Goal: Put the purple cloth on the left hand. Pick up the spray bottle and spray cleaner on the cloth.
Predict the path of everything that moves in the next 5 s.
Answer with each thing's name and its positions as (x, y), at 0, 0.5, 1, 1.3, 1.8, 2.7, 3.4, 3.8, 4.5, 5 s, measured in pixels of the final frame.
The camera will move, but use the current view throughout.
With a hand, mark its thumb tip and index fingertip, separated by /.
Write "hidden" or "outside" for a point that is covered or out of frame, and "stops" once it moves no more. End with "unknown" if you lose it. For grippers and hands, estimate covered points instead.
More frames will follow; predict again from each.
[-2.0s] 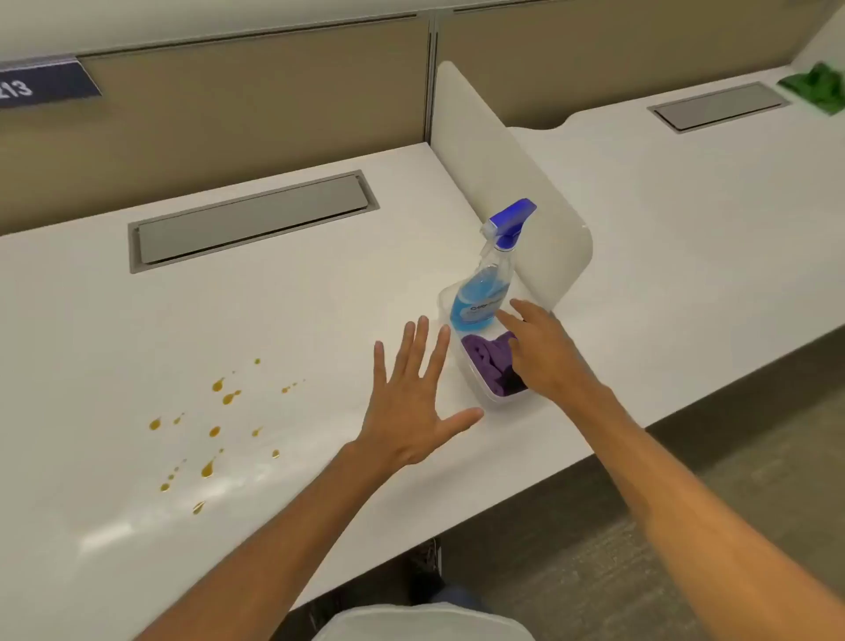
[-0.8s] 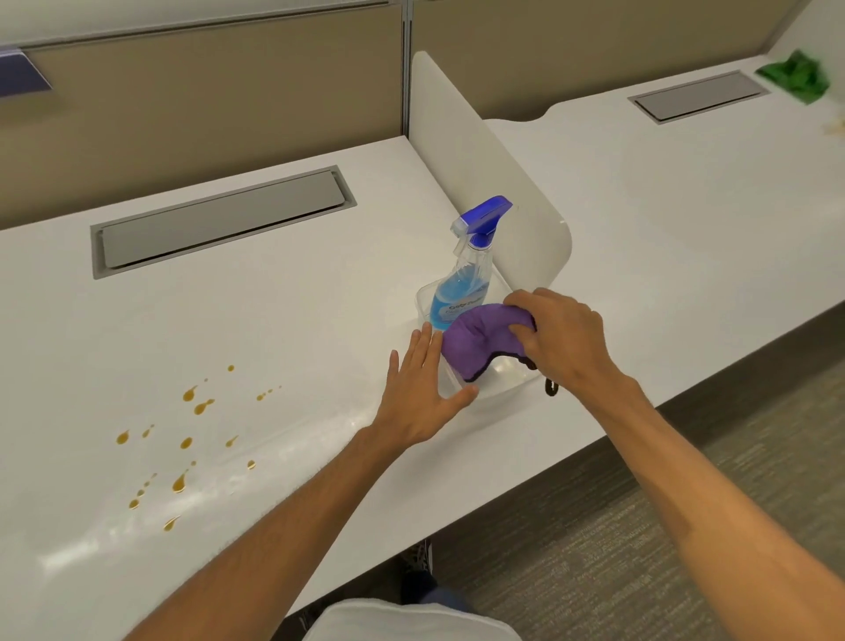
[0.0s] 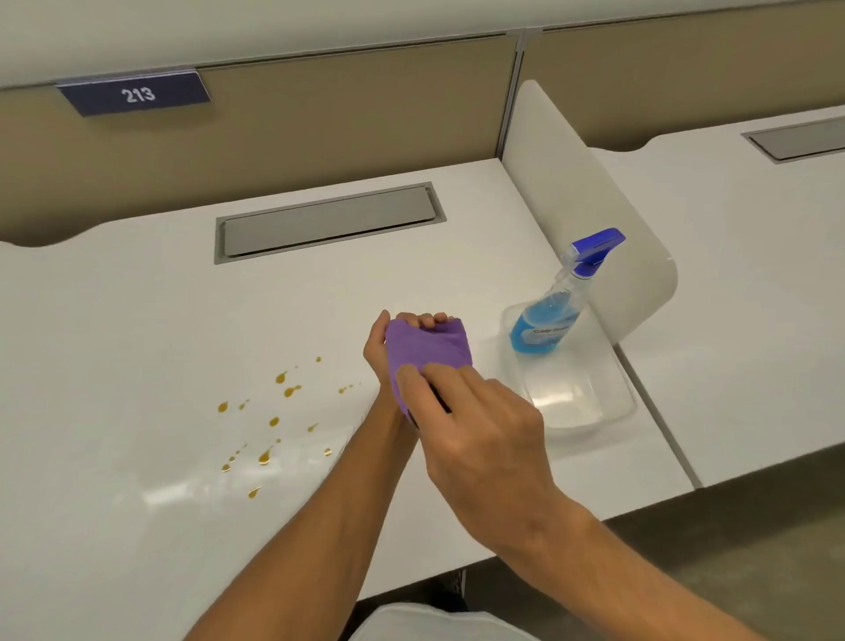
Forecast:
purple cloth with black trim: (428, 350) (372, 368) (373, 402) (379, 400) (381, 400) (328, 368) (305, 364) (303, 358) (291, 396) (295, 413)
blue spray bottle: (557, 304) (557, 304) (557, 304) (557, 304) (560, 307) (506, 414) (482, 464) (479, 498) (483, 369) (463, 355)
right hand: (416, 403)/(416, 371) (342, 476)/(320, 434) (413, 417)/(413, 372) (572, 311)/(609, 286) (568, 277)/(578, 255) (431, 329)/(437, 322) (392, 367)/(418, 378) (384, 420)/(412, 427) (458, 321)/(465, 316) (439, 315)/(457, 296)

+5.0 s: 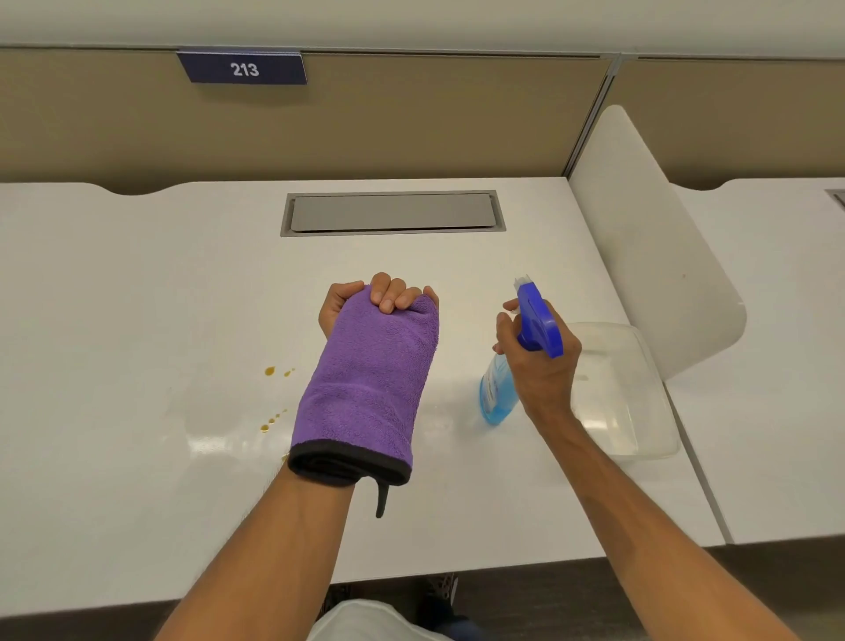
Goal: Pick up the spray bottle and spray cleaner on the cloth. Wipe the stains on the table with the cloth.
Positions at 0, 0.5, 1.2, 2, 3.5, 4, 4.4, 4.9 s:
purple cloth with black trim: (367, 385) (370, 380) (328, 376) (408, 355) (338, 332) (367, 429) (346, 332) (309, 379)
left hand: (371, 286)/(378, 302) (377, 279)/(382, 296) (300, 256)/(320, 272) (213, 400)/(196, 371) (216, 420)/(206, 381) (216, 421)/(206, 382) (217, 421)/(207, 381) (203, 428)/(196, 387)
right hand: (502, 319)/(520, 304) (512, 353)/(568, 317) (336, 368)/(334, 356) (409, 376)/(413, 341) (318, 347)/(328, 311) (352, 451)/(360, 404) (323, 347)/(334, 313) (303, 404)/(296, 367)

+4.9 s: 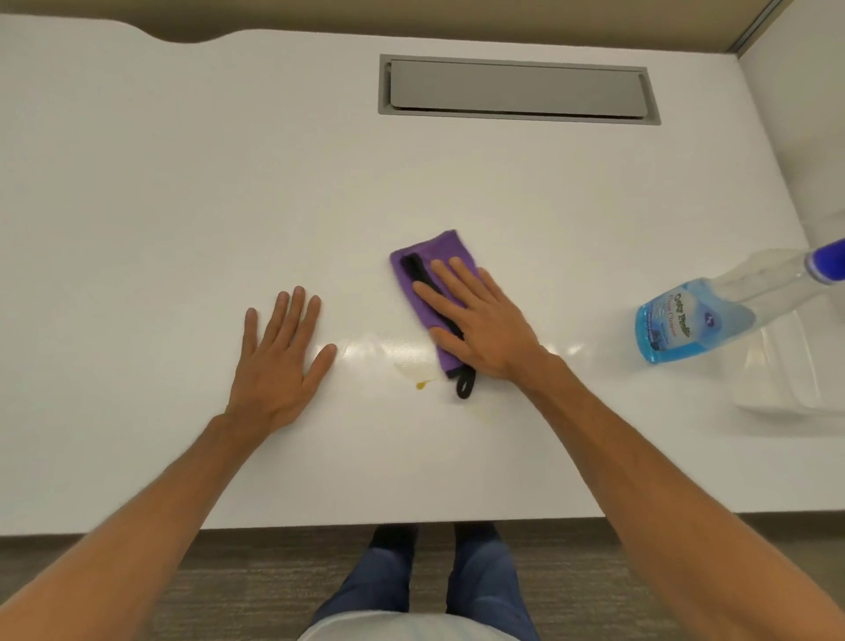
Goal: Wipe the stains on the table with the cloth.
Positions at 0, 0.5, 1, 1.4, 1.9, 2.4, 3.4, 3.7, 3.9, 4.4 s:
purple cloth with black trim: (442, 297) (483, 414) (445, 267) (502, 365) (331, 285) (478, 296) (323, 233) (452, 231) (480, 279) (391, 380)
left hand: (326, 346)/(310, 298) (322, 357)/(306, 307) (319, 355)/(306, 307) (278, 355)/(266, 311) (272, 351)/(260, 309) (272, 352)/(260, 309) (241, 360)/(218, 318) (239, 360)/(216, 318) (239, 360)/(218, 318) (286, 336)/(266, 291)
right hand: (436, 326)/(426, 282) (447, 447)/(462, 392) (424, 288)/(426, 249) (471, 389)/(488, 342) (315, 314)/(306, 274) (453, 317)/(464, 277) (310, 260)/(300, 223) (430, 250)/(438, 214) (454, 297)/(466, 260) (359, 416)/(366, 360)

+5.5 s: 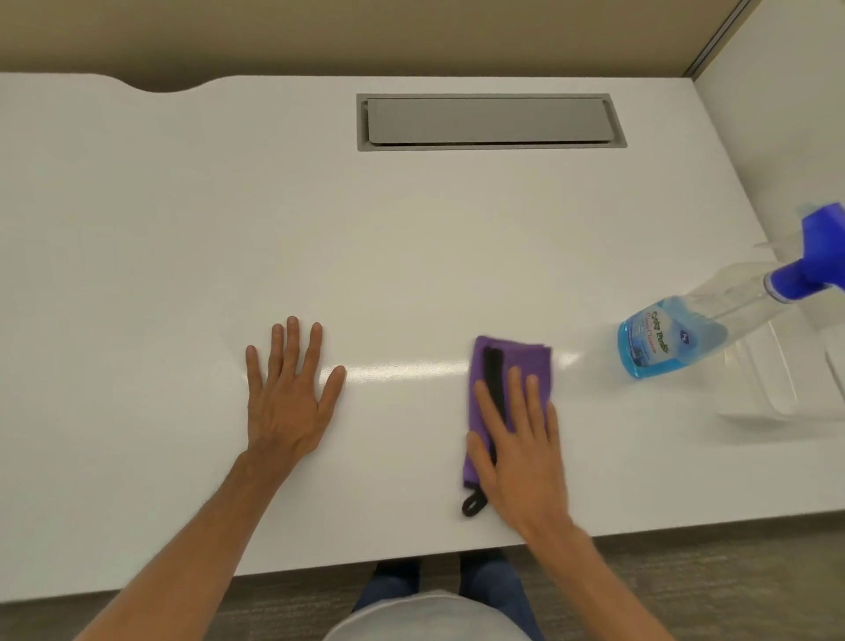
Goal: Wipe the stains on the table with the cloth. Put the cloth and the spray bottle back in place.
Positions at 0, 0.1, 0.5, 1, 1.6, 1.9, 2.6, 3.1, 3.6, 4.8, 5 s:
purple cloth with black trim: (508, 407) (460, 434) (413, 334) (452, 387) (482, 398) (484, 404) (769, 444) outside outside outside outside
left hand: (334, 371)/(310, 327) (332, 370)/(310, 326) (333, 364)/(310, 320) (411, 355)/(394, 304) (453, 374)/(433, 307) (434, 372)/(429, 346) (669, 442)/(657, 373) outside (841, 356)/(806, 313) (797, 398)/(771, 359) (719, 390)/(684, 348)
right hand: (478, 433)/(492, 384) (432, 462)/(438, 410) (393, 361)/(391, 315) (446, 427)/(425, 380) (487, 421)/(535, 394) (508, 422)/(528, 398) (783, 453)/(775, 406) outside outside (841, 341)/outside (737, 344)/(771, 290)

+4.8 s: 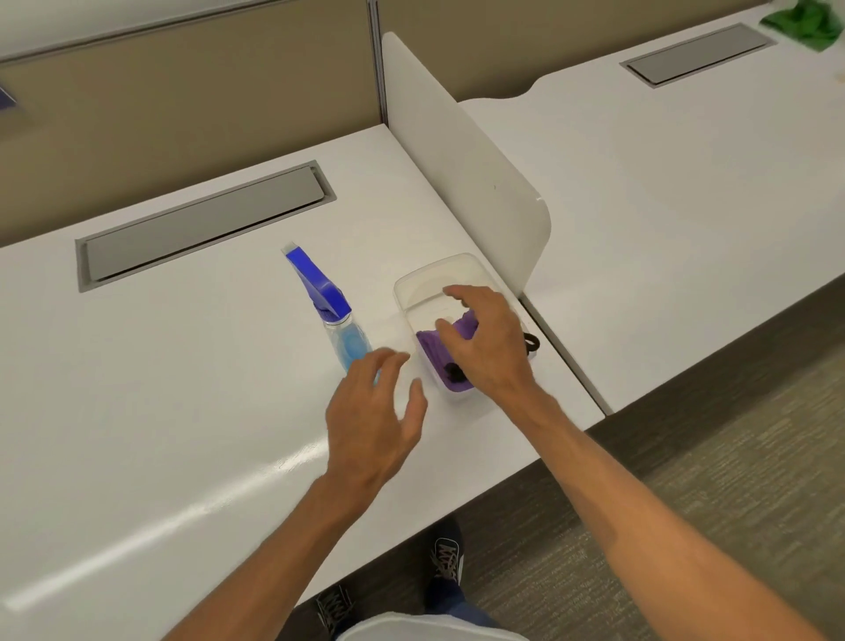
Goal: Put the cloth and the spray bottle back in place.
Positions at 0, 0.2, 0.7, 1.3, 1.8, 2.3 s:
blue spray bottle: (339, 325) (339, 325) (348, 331) (446, 215) (445, 250) (447, 252)
left hand: (419, 384)/(399, 358) (352, 406)/(327, 378) (337, 397)/(295, 347) (357, 375)/(316, 325) (376, 363)/(337, 312) (380, 359)/(342, 310)
right hand: (439, 322)/(448, 289) (346, 363)/(372, 304) (318, 352)/(338, 306) (410, 200)/(452, 164) (402, 244)/(452, 219) (422, 246)/(457, 225)

